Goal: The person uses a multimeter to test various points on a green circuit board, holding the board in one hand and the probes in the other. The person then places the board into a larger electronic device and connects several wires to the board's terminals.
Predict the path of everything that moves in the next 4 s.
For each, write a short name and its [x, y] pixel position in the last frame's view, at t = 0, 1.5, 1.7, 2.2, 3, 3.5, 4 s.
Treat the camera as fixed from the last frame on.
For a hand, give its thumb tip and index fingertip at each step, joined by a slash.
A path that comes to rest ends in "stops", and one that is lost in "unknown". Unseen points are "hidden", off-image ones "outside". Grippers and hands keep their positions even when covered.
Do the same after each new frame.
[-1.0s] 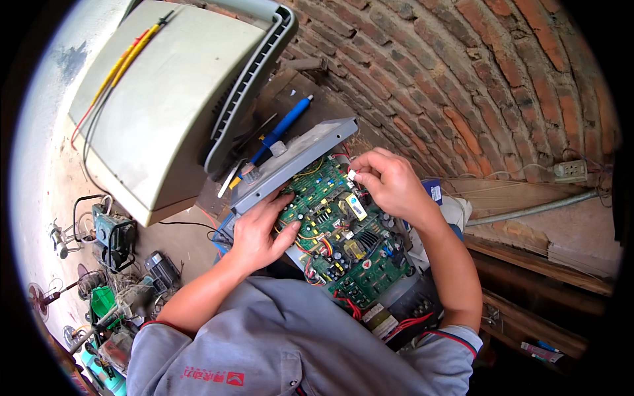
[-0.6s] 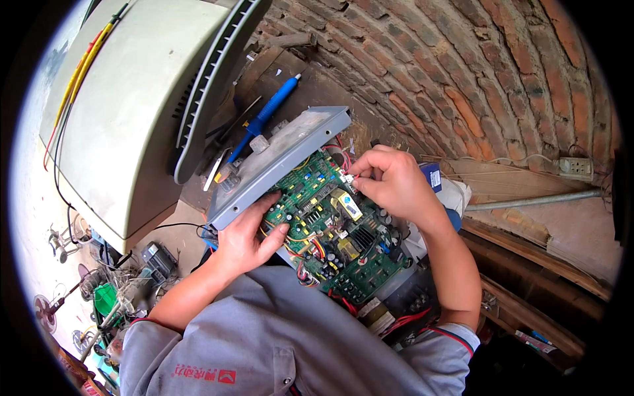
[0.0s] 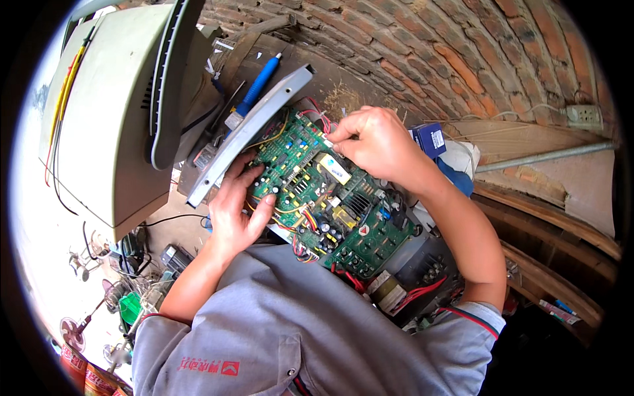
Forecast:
left hand: [270, 196]/[258, 169] [259, 192]/[251, 167] [263, 192]/[253, 166] [269, 191]/[258, 165] [180, 227]/[181, 224] [212, 166]/[212, 156] [210, 166]/[204, 163]
right hand: [343, 143]/[336, 136] [331, 135]/[332, 127] [332, 134]/[333, 128] [332, 136]/[334, 127] [354, 300]/[360, 295] [242, 198]/[264, 190] [233, 205]/[237, 200]

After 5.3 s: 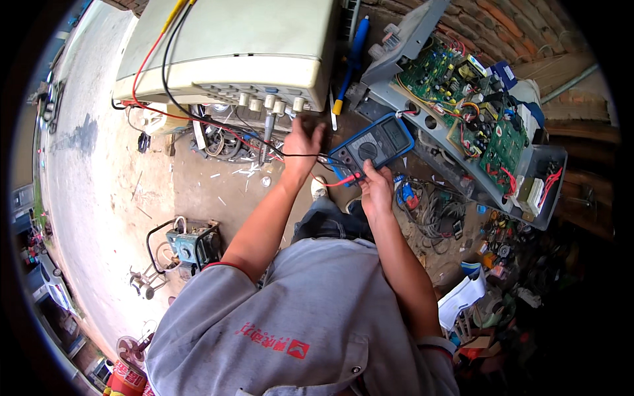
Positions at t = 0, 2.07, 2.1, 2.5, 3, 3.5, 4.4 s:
long black-handled screwdriver: hidden [371, 208] [371, 208] [398, 219] [484, 237] [508, 226] [510, 208]
small screw: hidden hidden hidden hidden [378, 191] [437, 167] [446, 143]
left hand: [321, 124]/[308, 117] [319, 95]/[314, 94] [319, 95]/[314, 94] [298, 122]/[288, 127] [364, 190]/[369, 187] [428, 162]/[436, 159] [439, 137]/[447, 140]
right hand: [366, 160]/[370, 159] [371, 244]/[382, 246] [372, 245]/[383, 247] [405, 256]/[412, 241] [515, 262]/[528, 239] [536, 259]/[542, 246] [534, 248]/[559, 242]

